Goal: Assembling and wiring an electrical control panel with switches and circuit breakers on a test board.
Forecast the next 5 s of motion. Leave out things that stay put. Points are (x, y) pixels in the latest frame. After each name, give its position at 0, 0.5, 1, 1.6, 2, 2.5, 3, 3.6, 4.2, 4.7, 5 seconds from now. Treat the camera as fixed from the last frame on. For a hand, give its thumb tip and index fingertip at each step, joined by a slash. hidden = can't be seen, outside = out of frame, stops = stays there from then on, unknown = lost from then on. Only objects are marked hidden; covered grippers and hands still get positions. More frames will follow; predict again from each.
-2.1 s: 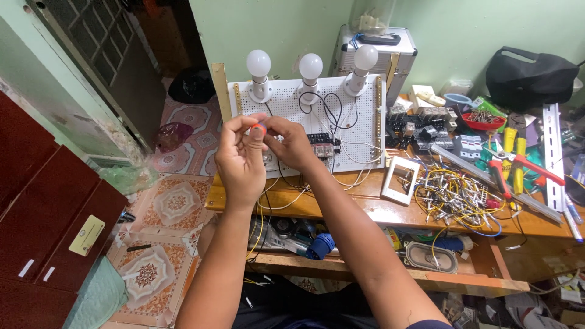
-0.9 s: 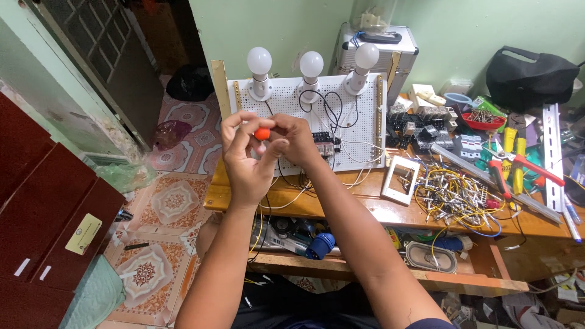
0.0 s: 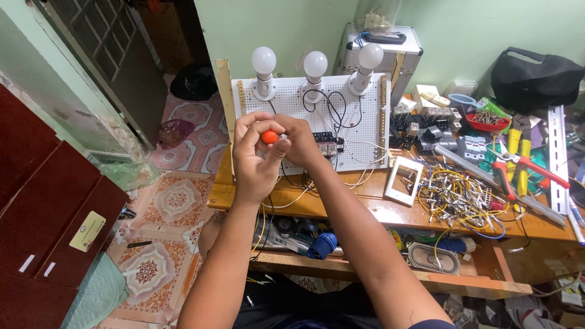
orange and blue screwdriver: (270, 137) (267, 140) (259, 135) (263, 132) (269, 131) (266, 127) (268, 127) (263, 127) (265, 131) stops
left hand: (283, 135)/(282, 127) (281, 138)/(278, 132) (267, 134)/(269, 120) (275, 133)/(270, 116) (260, 129)/(272, 117) (262, 127)/(267, 114) (266, 128)/(265, 112) (261, 130)/(262, 117) (271, 134)/(266, 122) (273, 137)/(268, 124) (268, 137)/(264, 122)

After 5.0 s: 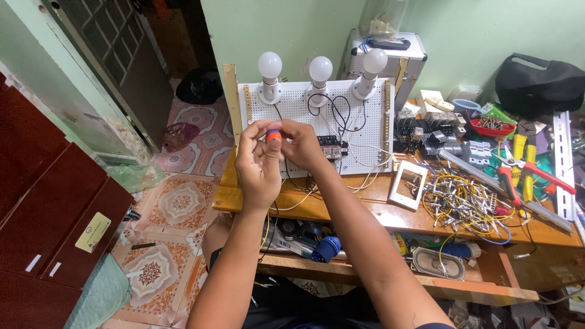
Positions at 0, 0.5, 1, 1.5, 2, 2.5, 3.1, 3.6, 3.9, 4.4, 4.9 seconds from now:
left hand: (275, 138)/(271, 124) (280, 140)/(273, 126) (283, 141)/(272, 125) (282, 139)/(275, 123) (282, 137)/(272, 119) (291, 141)/(279, 122) (285, 139)/(271, 122) (280, 135)/(270, 122) (274, 131)/(277, 120) (294, 139)/(283, 121) (271, 129)/(271, 118)

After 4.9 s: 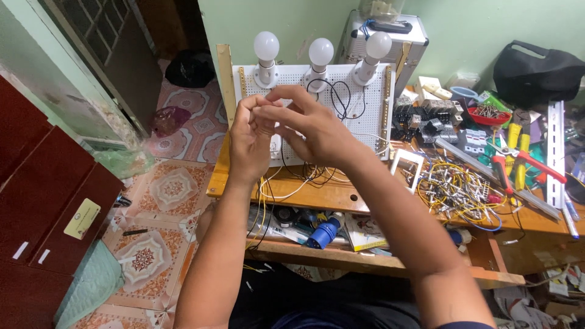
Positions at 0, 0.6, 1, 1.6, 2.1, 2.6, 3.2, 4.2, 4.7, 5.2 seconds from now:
orange and blue screwdriver: (278, 118) (272, 115) (268, 113) hidden hidden hidden hidden (292, 128) (291, 128) (364, 179)
left hand: (271, 113)/(270, 102) (233, 105)/(240, 97) (255, 124)/(260, 106) (258, 123)/(262, 109) (257, 124)/(261, 111) (259, 125)/(261, 112) (260, 124)/(261, 111) (246, 250)/(253, 220) (230, 305)/(233, 287) (234, 179)/(228, 168)
right hand: (279, 124)/(260, 109) (261, 109)/(269, 102) (267, 114)/(274, 102) (266, 117)/(275, 110) (268, 117)/(277, 114) (268, 118)/(276, 117) (271, 121)/(270, 115) (294, 135)/(298, 125) (293, 136)/(299, 127) (372, 181)/(376, 180)

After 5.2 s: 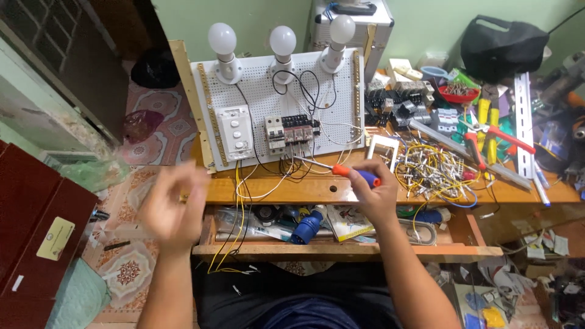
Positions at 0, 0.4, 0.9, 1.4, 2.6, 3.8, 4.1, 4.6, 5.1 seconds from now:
orange and blue screwdriver: (341, 170) (342, 178) (335, 183) (332, 186) (426, 189) (390, 188) (388, 178) (379, 176) (379, 176)
white switch cover frame: (381, 154) (381, 154) (381, 154) (381, 154) (389, 157) (340, 192) (341, 199) (282, 177) (215, 136)
left hand: (201, 186)/(192, 175) (242, 138)/(228, 113) (252, 158)/(229, 112) (240, 165)/(230, 110) (386, 171)/(380, 145) (335, 200)/(335, 196) (335, 207)/(334, 202) (269, 191)/(266, 186) (213, 148)/(208, 144)
right hand: (349, 172)/(353, 169) (351, 178)/(355, 176) (341, 185)/(347, 180) (337, 189)/(344, 183) (431, 207)/(435, 193) (393, 205)/(403, 197) (386, 194)/(398, 186) (359, 199)/(373, 176) (251, 144)/(243, 105)

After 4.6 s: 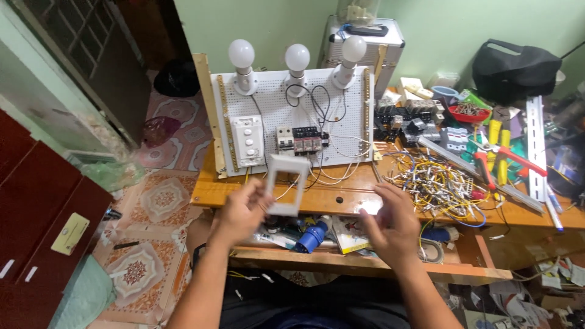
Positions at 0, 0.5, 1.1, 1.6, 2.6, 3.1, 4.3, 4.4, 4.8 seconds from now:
white switch cover frame: (286, 185) (227, 142) (243, 140) stops
left hand: (273, 197)/(271, 192) (223, 154)/(219, 150) (239, 152)/(234, 145) (247, 155)/(230, 138) (249, 165)/(238, 113) (247, 166)/(238, 116) (249, 174)/(236, 109) (250, 172)/(232, 103) (247, 175)/(231, 103)
right hand: (359, 210)/(373, 189) (258, 152)/(253, 114) (257, 170)/(246, 115) (256, 173)/(249, 116) (272, 164)/(252, 114) (258, 166)/(251, 115) (231, 121)/(248, 120) (225, 122)/(248, 118) (227, 122)/(248, 114)

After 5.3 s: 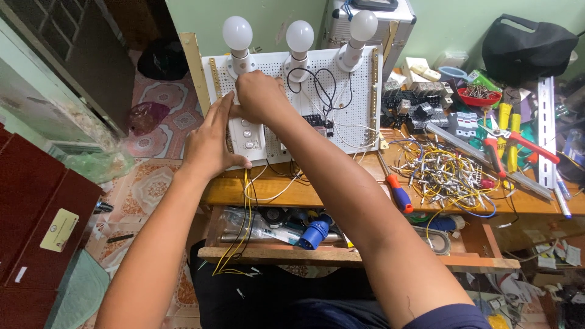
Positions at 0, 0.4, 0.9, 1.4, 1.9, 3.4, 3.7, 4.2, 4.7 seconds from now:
left hand: (249, 167)/(230, 93) (250, 161)/(231, 98) (240, 137)/(235, 102) (274, 153)/(239, 102) (282, 153)/(235, 98) (277, 160)/(278, 156) (276, 158)/(274, 155) (269, 150)/(269, 158) (264, 146)/(271, 158)
right hand: (224, 110)/(245, 99) (226, 111)/(242, 104) (244, 106)/(248, 107) (260, 122)/(248, 103) (272, 121)/(250, 102) (250, 129)/(254, 103) (254, 130)/(252, 103) (253, 132)/(249, 101) (256, 135)/(252, 105)

